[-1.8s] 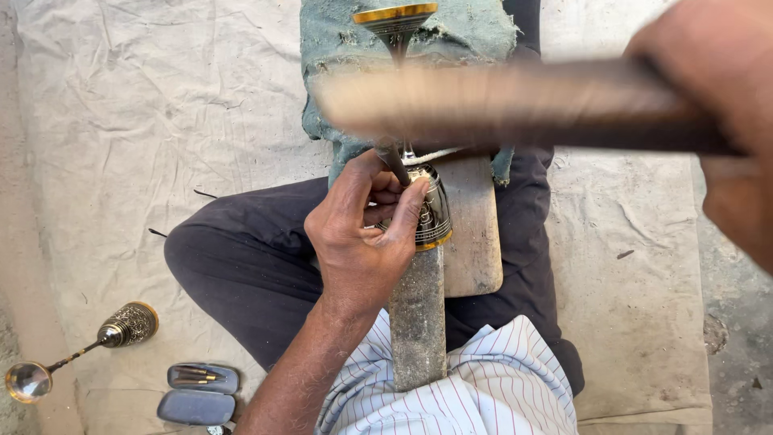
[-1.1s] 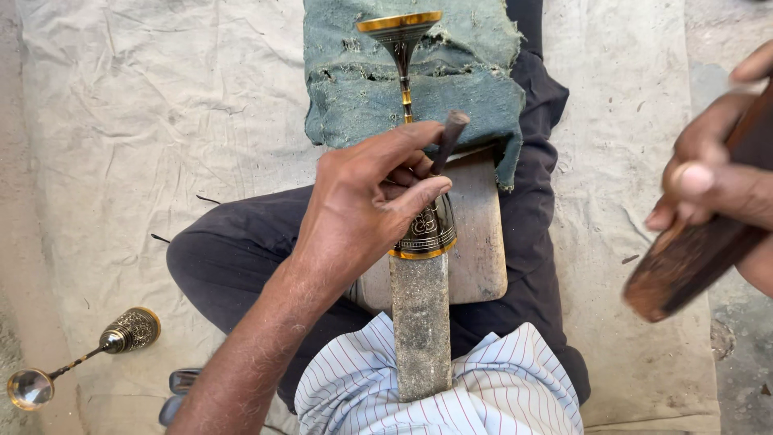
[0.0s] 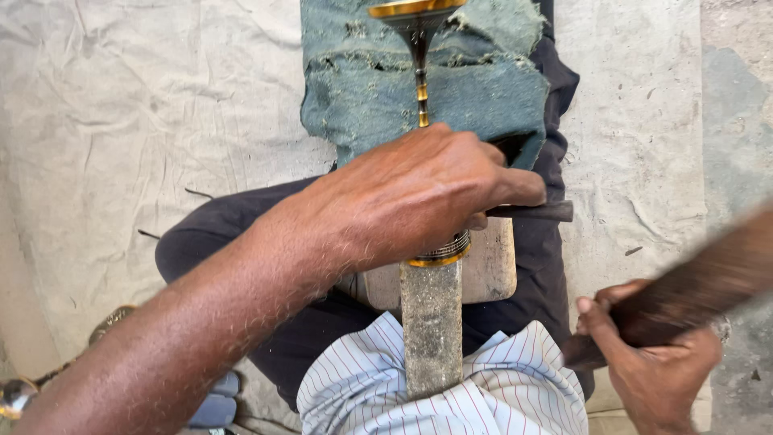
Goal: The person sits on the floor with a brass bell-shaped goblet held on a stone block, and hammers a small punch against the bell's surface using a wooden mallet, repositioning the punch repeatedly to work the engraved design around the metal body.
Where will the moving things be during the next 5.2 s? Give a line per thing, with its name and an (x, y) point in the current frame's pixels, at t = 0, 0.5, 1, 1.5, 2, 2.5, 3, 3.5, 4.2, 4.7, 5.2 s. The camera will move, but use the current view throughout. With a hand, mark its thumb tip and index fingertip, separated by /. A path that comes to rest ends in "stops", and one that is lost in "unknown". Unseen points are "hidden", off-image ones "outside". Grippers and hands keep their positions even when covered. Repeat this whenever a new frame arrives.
wooden mallet: (688, 292) (679, 313) (723, 167) (648, 60) (554, 23) outside outside (681, 196) (706, 238) outside (532, 65)
small metal punch: (529, 211) (517, 197) (473, 143) (434, 153) (376, 181) (391, 164) (422, 157) (483, 187) (395, 162) (367, 167) (357, 187)
left hand: (499, 193)/(541, 188) (479, 207)/(536, 178) (459, 194)/(482, 126) (442, 196)/(435, 133) (417, 203)/(379, 173) (417, 203)/(386, 153) (435, 201)/(419, 144) (453, 223)/(479, 171) (412, 205)/(399, 152) (397, 201)/(370, 158) (388, 203)/(359, 188)
right hand: (591, 299)/(605, 295) (572, 307)/(592, 299) (634, 266)/(667, 226) (674, 168)/(703, 119) (639, 135)/(664, 73) (662, 147)/(689, 88) (674, 152)/(705, 115) (662, 275)/(694, 256) (599, 303)/(616, 285) (670, 108)/(689, 77) (652, 101)/(669, 57)

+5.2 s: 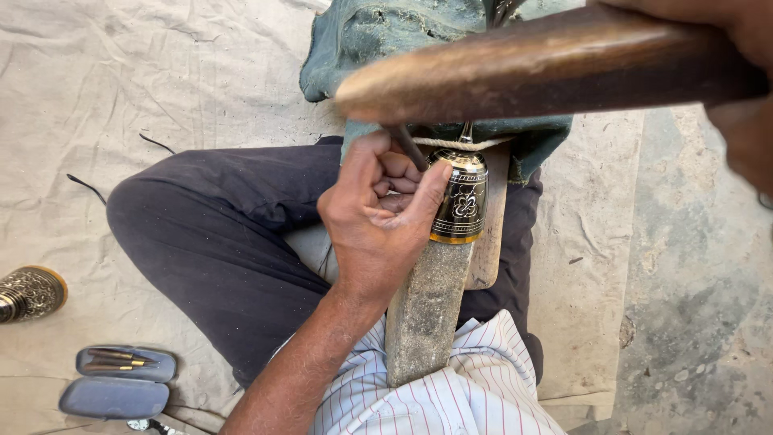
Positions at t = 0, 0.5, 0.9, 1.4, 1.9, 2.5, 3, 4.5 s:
wooden mallet: (550, 73) (549, 42) (612, 117) (671, 240) (696, 273) (707, 53) (727, 33) (630, 201)
small metal punch: (409, 147) (432, 143) (482, 146) (532, 210) (517, 199) (418, 142) (397, 171) (521, 187)
left hand: (439, 169)/(411, 150) (459, 180)/(433, 138) (483, 190)/(476, 131) (492, 220)/(536, 193) (477, 207)/(525, 186) (446, 181)/(425, 139) (435, 187)/(408, 177) (494, 221)/(517, 175)
right hand: (648, 123)/(666, 88) (645, 125)/(664, 80) (650, 166)/(676, 123) (624, 271)/(650, 263) (599, 276)/(625, 274) (662, 133)/(678, 119) (660, 116)/(671, 103) (665, 261)/(667, 250)

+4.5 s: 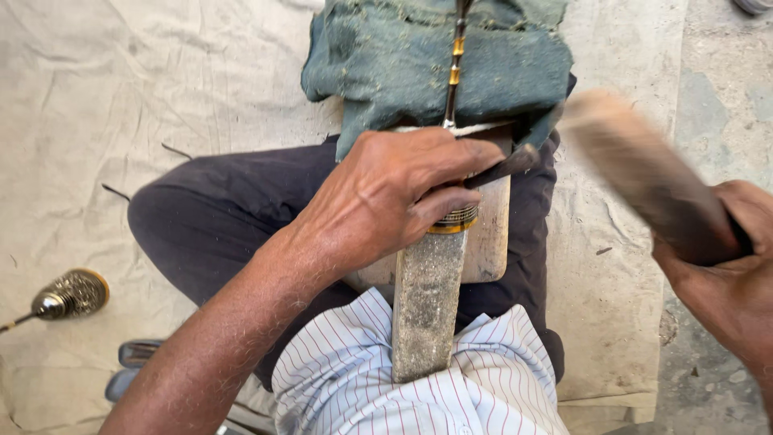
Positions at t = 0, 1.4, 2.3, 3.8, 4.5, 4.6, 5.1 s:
wooden mallet: (652, 181) (679, 281) (704, 290) (683, 227) (698, 260) (687, 272) (721, 199)
small metal punch: (500, 168) (526, 213) (443, 149) (543, 191) (548, 194) (542, 192) (528, 179)
left hand: (475, 205)/(494, 155) (481, 219)/(539, 193) (464, 186)/(454, 139) (505, 209)/(553, 169) (505, 210)/(549, 178) (503, 215)/(547, 175) (495, 210)/(526, 163)
right hand: (694, 245)/(697, 234) (578, 322)/(595, 300) (630, 294)/(660, 278) (605, 275)/(621, 266) (627, 258)/(657, 233) (635, 248)/(666, 223) (648, 248)/(664, 212)

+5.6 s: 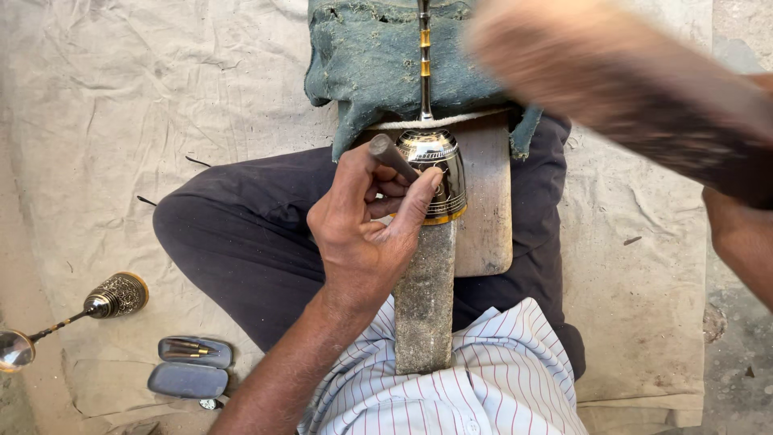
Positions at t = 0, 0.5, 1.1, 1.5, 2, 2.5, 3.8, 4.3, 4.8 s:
wooden mallet: (628, 97) (726, 58) (604, 190) (512, 154) (608, 178) (707, 269) (632, 44) (493, 22) outside
small metal punch: (396, 161) (438, 146) (514, 162) (401, 203) (441, 155) (485, 187) (351, 164) (358, 168) (407, 140)
left hand: (434, 179)/(404, 149) (453, 177)/(432, 138) (474, 190)/(492, 145) (395, 223)/(388, 188) (430, 197)/(433, 144) (447, 193)/(503, 165) (387, 179)/(368, 166) (397, 176)/(369, 174) (420, 179)/(397, 137)
right hand: (705, 164)/(710, 140) (693, 136)/(693, 122) (614, 251)/(627, 229) (472, 245)/(478, 186) (543, 259)/(549, 219) (620, 271)/(636, 262) (733, 123)/(727, 108) (722, 76)/(714, 60) (729, 104)/(722, 85)

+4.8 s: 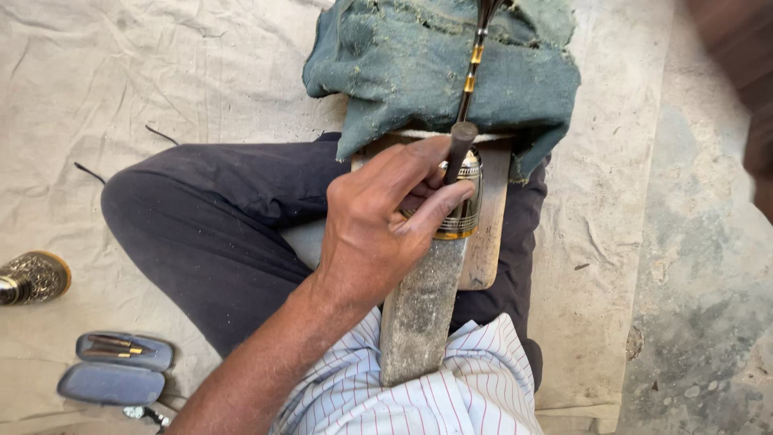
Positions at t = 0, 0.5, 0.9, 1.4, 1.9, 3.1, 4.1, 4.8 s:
wooden mallet: (743, 73) (649, 67) (566, 33) (564, 56) (695, 57) (664, 304) (716, 159) (715, 320)
small metal punch: (458, 153) (422, 141) (411, 156) (410, 147) (447, 139) (547, 219) (503, 158) (488, 124)
left hand: (463, 195)/(449, 148) (446, 180)/(427, 122) (444, 181)/(417, 154) (447, 171)/(415, 147) (467, 176)/(445, 133) (517, 200)/(544, 200) (481, 195)/(504, 140) (477, 168)/(488, 98)
right hand: (695, 163)/(693, 145) (693, 149)/(691, 130) (692, 125)/(689, 103) (697, 130)/(694, 108) (690, 151)/(688, 126) (568, 305)/(594, 299) (632, 253)/(659, 247) (672, 249)/(699, 258)

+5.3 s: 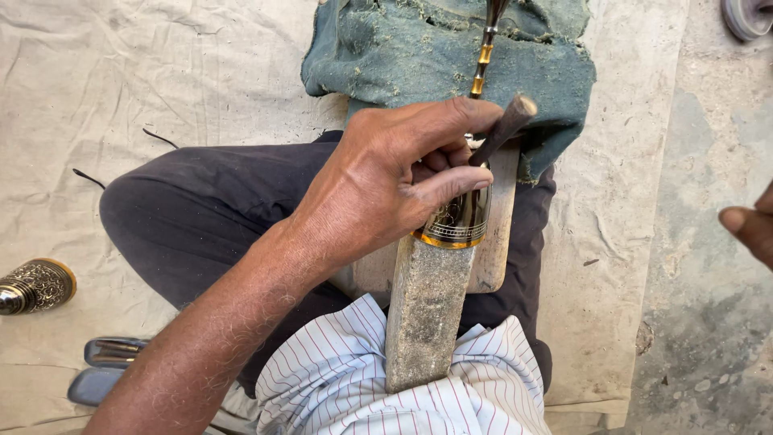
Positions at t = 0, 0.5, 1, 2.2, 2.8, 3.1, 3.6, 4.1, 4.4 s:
wooden mallet: (713, 204) (680, 33) hidden (591, 200) (616, 254) (637, 268) (646, 249) (583, 278) (624, 304)
small metal punch: (500, 132) (461, 129) (406, 146) (394, 133) (587, 173) (592, 174) (597, 202) (603, 232) (602, 245)
left hand: (489, 184)/(502, 119) (471, 173)/(461, 115) (447, 172)/(414, 161) (418, 176)/(416, 131) (551, 183)/(590, 154) (565, 172)/(598, 163) (576, 166)/(611, 155) (576, 209)/(573, 218) (581, 207)/(591, 220)
right hand: (705, 229)/(732, 238) (651, 127)/(678, 109) (653, 121)/(671, 77) (523, 281)/(537, 246) (544, 302)/(566, 279) (550, 299)/(566, 288) (560, 299)/(575, 284) (527, 303)/(548, 301) (527, 302)/(553, 300)

